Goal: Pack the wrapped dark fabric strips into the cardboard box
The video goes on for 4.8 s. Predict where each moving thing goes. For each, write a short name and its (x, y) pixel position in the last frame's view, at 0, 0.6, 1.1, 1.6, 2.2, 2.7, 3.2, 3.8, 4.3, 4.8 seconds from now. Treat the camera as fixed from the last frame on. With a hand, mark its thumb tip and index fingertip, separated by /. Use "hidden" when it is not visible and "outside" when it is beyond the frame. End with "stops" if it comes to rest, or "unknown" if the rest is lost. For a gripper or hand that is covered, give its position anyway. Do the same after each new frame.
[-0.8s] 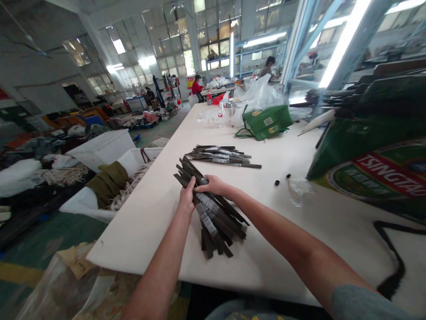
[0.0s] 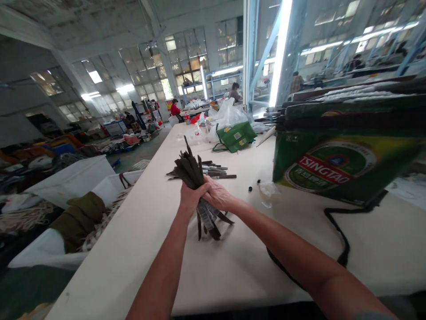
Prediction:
bundle of wrapped dark fabric strips: (202, 196) (202, 196) (205, 202) (204, 202) (191, 181) (176, 167) (192, 181) (195, 195) (200, 184) (206, 173)
single wrapped dark fabric strip: hidden hidden hidden hidden hidden hidden (207, 189) (267, 164) (316, 123) (356, 88)
left hand: (209, 184)/(199, 176) (208, 182)/(198, 174) (211, 187)/(198, 175) (215, 192)/(199, 177) (190, 170)/(181, 166) (153, 150)/(148, 150) (172, 174)/(173, 175) (185, 192)/(184, 191) unknown
right hand: (199, 193)/(194, 178) (203, 189)/(202, 170) (202, 208)/(205, 177) (201, 202)/(198, 183) (192, 191)/(186, 170) (238, 189)/(239, 168) (259, 196)/(257, 191) (378, 156)/(356, 153) unknown

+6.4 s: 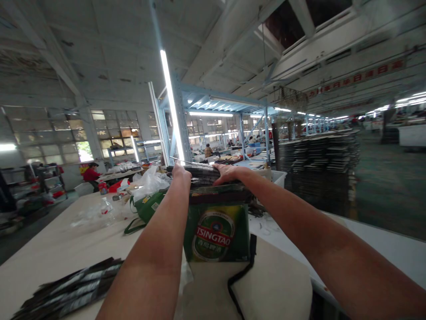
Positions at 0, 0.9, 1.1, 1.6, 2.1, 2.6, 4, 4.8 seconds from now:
bundle of wrapped dark fabric strips: (198, 172) (210, 177) (211, 178) (209, 173) (210, 173) (210, 174) (211, 178) (207, 174)
left hand: (179, 158)/(180, 161) (210, 173)/(208, 171) (210, 175)/(206, 173) (211, 169)/(204, 166) (214, 167)/(212, 170) (223, 167)/(221, 167) (227, 172)/(226, 173) unknown
right hand: (214, 187)/(210, 166) (215, 182)/(215, 171) (215, 183)/(214, 173) (280, 177)/(273, 173) (257, 226)/(253, 225) (251, 230)/(248, 229) (255, 180)/(248, 171) (268, 180)/(257, 176)

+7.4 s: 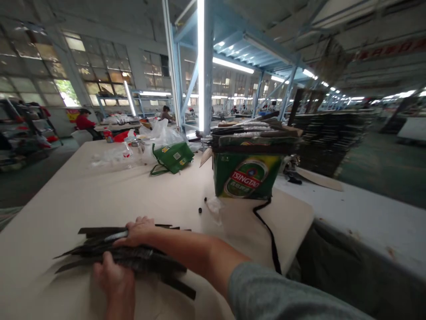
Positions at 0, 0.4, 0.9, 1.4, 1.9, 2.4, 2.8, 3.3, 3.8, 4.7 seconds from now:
bundle of wrapped dark fabric strips: (130, 252) (131, 280) (139, 289) (141, 286) (119, 241) (137, 247) (138, 235) (154, 234) (144, 242) outside
left hand: (110, 259)/(106, 265) (100, 266)/(100, 264) (116, 261)/(123, 256) unknown
right hand: (105, 253)/(124, 232) (107, 269)/(127, 256) (120, 264)/(127, 272) (118, 268)/(124, 275) (105, 232)/(114, 217) (125, 236)/(126, 220) (136, 211)/(133, 204) (164, 199)/(154, 211) (146, 220)/(137, 205) (112, 304)/(106, 311)

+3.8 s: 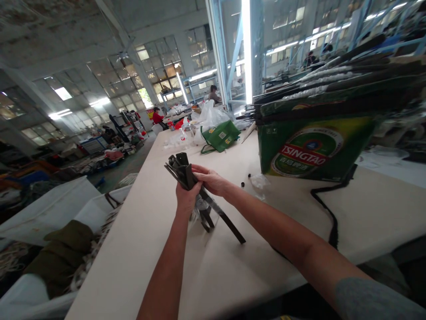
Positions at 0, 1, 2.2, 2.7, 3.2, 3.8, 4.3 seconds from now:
bundle of wrapped dark fabric strips: (196, 193) (154, 234) (166, 237) (167, 237) (165, 244) (174, 237) (173, 217)
right hand: (193, 176)/(188, 168) (181, 218)/(179, 221) (184, 214)/(175, 215) (175, 226)/(170, 213) (169, 254)/(167, 218) (184, 249)/(176, 215) (179, 232)/(183, 201)

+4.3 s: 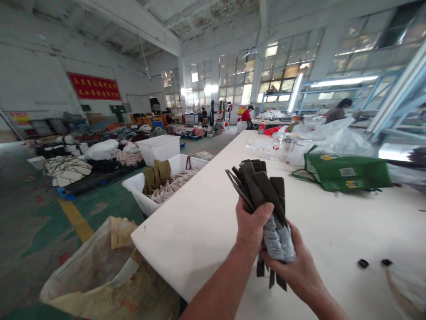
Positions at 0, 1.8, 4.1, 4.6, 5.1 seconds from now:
bundle of wrapped dark fabric strips: (273, 229) (302, 264) hidden hidden hidden
left hand: (273, 204)/(262, 196) (321, 294)/(299, 261) unknown
right hand: (264, 247)/(278, 218) (301, 318)/(315, 250) unknown

